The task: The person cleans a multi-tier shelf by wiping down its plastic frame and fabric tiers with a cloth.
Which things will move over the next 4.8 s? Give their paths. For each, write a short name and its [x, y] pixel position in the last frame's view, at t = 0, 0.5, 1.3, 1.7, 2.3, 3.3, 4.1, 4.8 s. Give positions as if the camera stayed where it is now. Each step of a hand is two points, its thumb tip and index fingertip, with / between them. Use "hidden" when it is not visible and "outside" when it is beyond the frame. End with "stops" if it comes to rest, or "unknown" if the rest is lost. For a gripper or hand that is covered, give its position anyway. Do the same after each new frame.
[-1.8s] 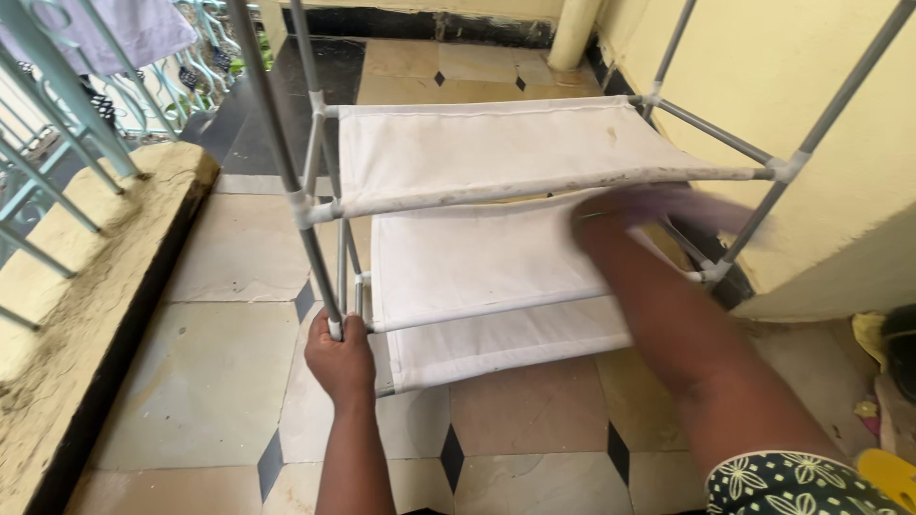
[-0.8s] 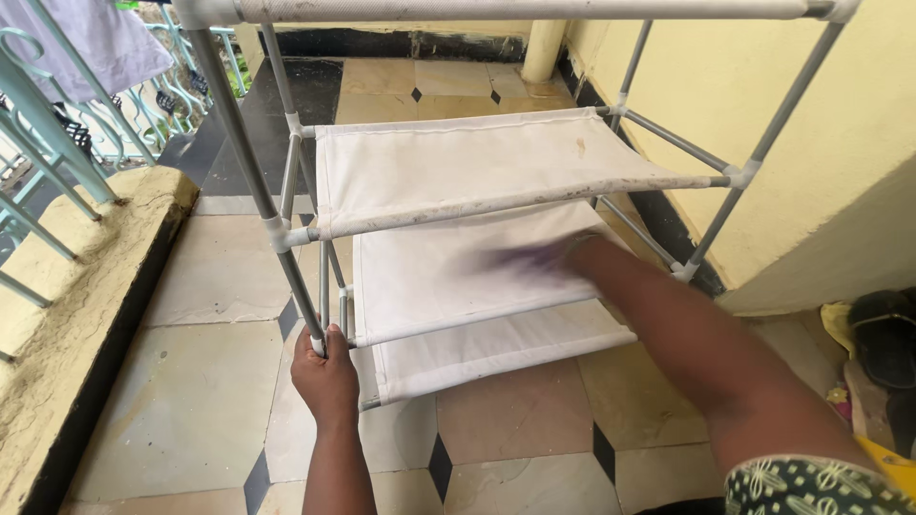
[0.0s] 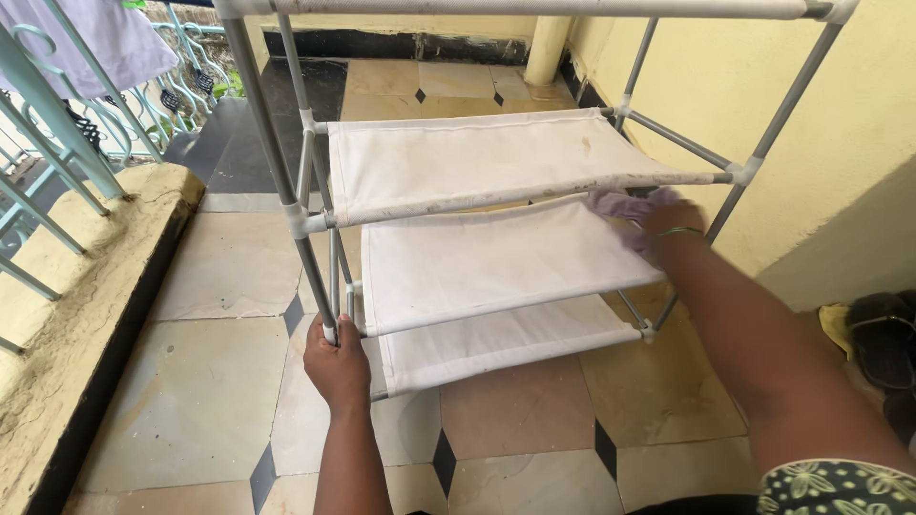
purple cleaning cloth: [630, 212] [530, 235] [433, 239] [384, 240] [450, 254] [627, 247] [507, 254] [498, 209]
left hand: [344, 318]/[343, 316] [344, 323]/[341, 319] [346, 323]/[342, 315] [348, 325]/[341, 313] [347, 325]/[336, 311] [349, 338]/[336, 327] [508, 304]/[463, 256] [379, 277]/[378, 291]
right hand: [609, 237]/[601, 233] [507, 253]/[492, 246] [513, 214]/[520, 215] [410, 240]/[419, 235] [465, 253]/[451, 246] [571, 284]/[562, 278] [550, 290]/[530, 235] [474, 144]/[481, 132]

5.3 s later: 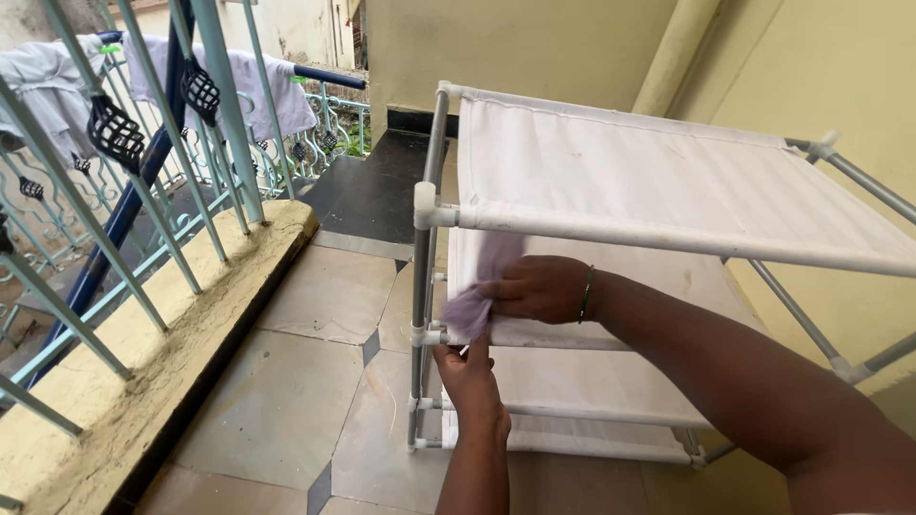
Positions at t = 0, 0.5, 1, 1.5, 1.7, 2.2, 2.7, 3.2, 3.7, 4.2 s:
purple cleaning cloth: [482, 286] hidden hidden hidden [616, 280] [707, 360] [743, 372] [538, 150] [501, 192] [469, 138]
left hand: [479, 324]/[451, 319] [498, 324]/[473, 313] [528, 330]/[496, 314] [531, 330]/[496, 313] [529, 327]/[500, 315] [531, 327]/[508, 321] [522, 335]/[516, 368] [440, 175]/[409, 148] [425, 190]/[416, 184] [420, 189]/[415, 193]
right hand: [517, 282]/[501, 266] [497, 242]/[484, 226] [547, 228]/[535, 218] [701, 263]/[681, 257] [660, 295]/[634, 290] [747, 342]/[725, 344] [819, 351]/[750, 333] [614, 166]/[599, 164] [545, 131]/[534, 126] [578, 11]/outside

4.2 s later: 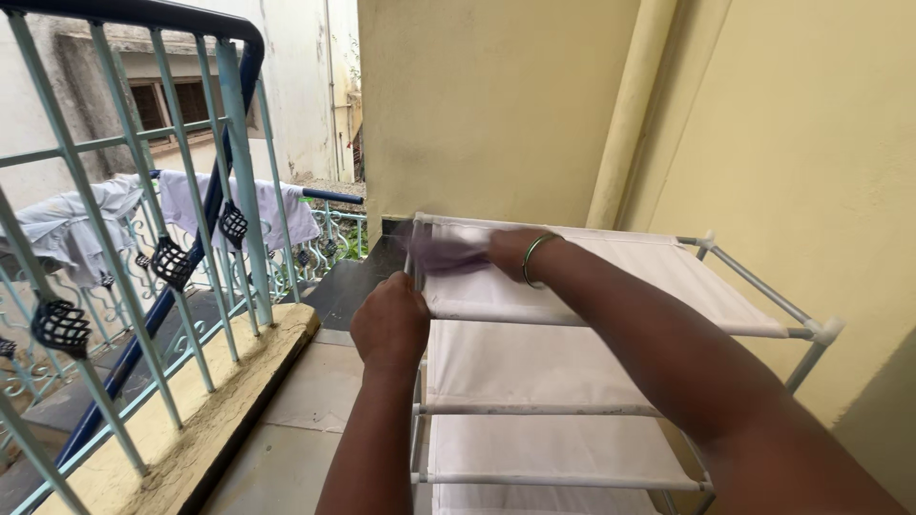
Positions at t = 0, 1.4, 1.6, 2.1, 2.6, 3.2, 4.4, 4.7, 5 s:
purple cleaning cloth: [447, 253] outside [664, 263] [661, 239] [845, 303] [688, 193] [556, 143] [647, 108] [604, 86]
left hand: [412, 292]/[409, 294] [643, 317]/[628, 297] [648, 317]/[628, 312] [657, 320]/[629, 319] [663, 328]/[631, 326] [415, 287]/[380, 264] [407, 299]/[408, 285] stops
right hand: [513, 170]/[510, 138] [900, 97]/[880, 79] [699, 268]/[710, 265] [722, 258]/[722, 245] [835, 268]/[814, 261] [574, 243]/[568, 242] [583, 110]/[569, 102] [531, 143]/[567, 101] [597, 132]/[603, 118]

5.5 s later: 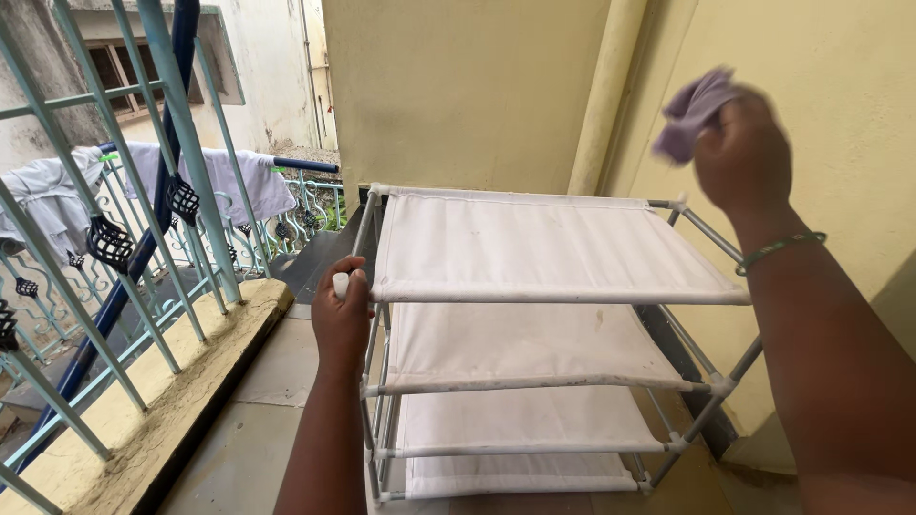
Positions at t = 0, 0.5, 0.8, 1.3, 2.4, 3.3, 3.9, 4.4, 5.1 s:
purple cleaning cloth: [693, 114] [792, 120] [619, 307] [592, 322] [588, 294] [463, 345] [354, 366] [350, 394] [384, 363]
left hand: [362, 275]/[364, 264] [383, 378]/[347, 360] [383, 415]/[367, 403] [392, 421]/[390, 406] [377, 400]/[371, 381] [387, 396]/[391, 402] [383, 399]/[377, 394] [385, 399]/[368, 384] [338, 366]/[369, 353]
right hand: [709, 137]/[712, 125] [761, 161]/[751, 160] [644, 325]/[654, 326] [584, 333]/[590, 336] [593, 319]/[597, 308] [468, 346]/[461, 335] [363, 380]/[372, 348] [408, 412]/[397, 375] [412, 396]/[405, 374]

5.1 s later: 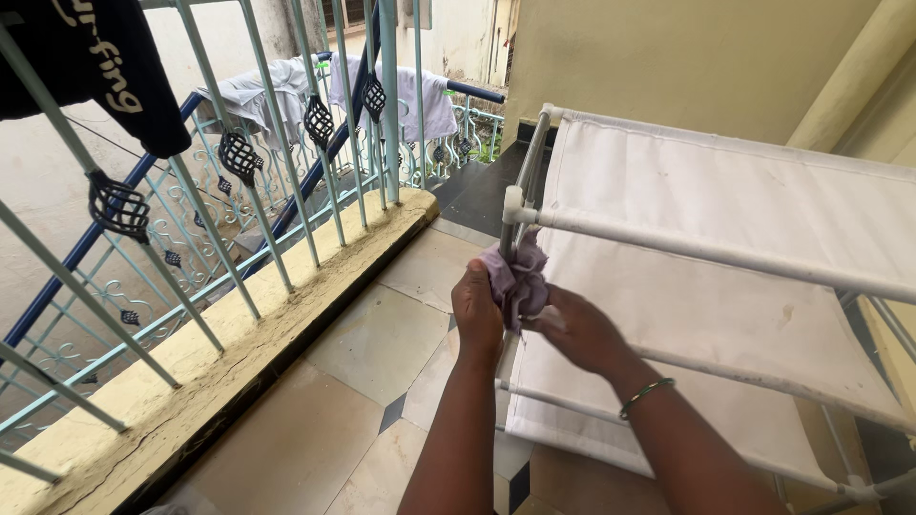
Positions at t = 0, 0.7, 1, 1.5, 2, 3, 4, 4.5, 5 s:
purple cleaning cloth: [517, 279] [519, 279] [525, 306] [511, 248] [501, 252] [525, 265] [501, 416] [512, 346] [505, 344]
left hand: [477, 265]/[506, 263] [515, 292]/[509, 279] [507, 303]/[500, 296] [498, 295]/[497, 289] [518, 296]/[504, 283] [510, 288]/[509, 260] [493, 331]/[491, 325] [474, 345]/[469, 345] [501, 332]/[500, 333]
right hand: [534, 319]/[532, 299] [528, 326]/[533, 310] [527, 325]/[536, 307] [541, 249]/[537, 234] [533, 249]/[539, 241] [541, 258]/[543, 254] [508, 398]/[508, 396] [567, 342]/[575, 332] [512, 345]/[510, 333]

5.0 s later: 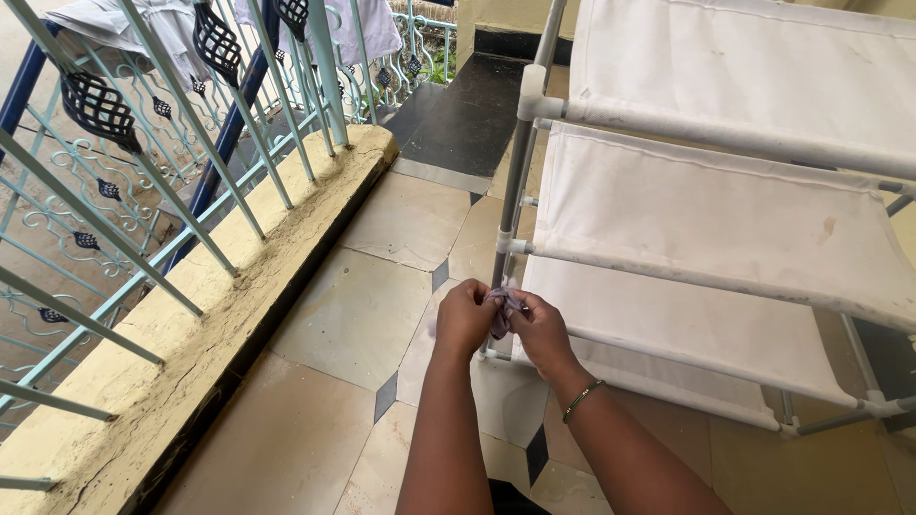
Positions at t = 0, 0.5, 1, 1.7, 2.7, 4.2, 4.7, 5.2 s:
purple cleaning cloth: [502, 308] [508, 288] [498, 269] [490, 313] [465, 338] [497, 314] [508, 390] [679, 403]
left hand: [499, 295]/[497, 297] [493, 287]/[497, 263] [480, 272]/[481, 241] [480, 307]/[481, 295] [485, 346]/[481, 323] [474, 290]/[488, 296] [491, 360]/[493, 367] [656, 393]/[669, 377]
right hand: [510, 306]/[505, 292] [509, 301]/[508, 271] [511, 291]/[513, 258] [509, 336]/[505, 311] [503, 347]/[500, 326] [506, 322]/[507, 310] [507, 371]/[501, 354] [690, 397]/[686, 370]

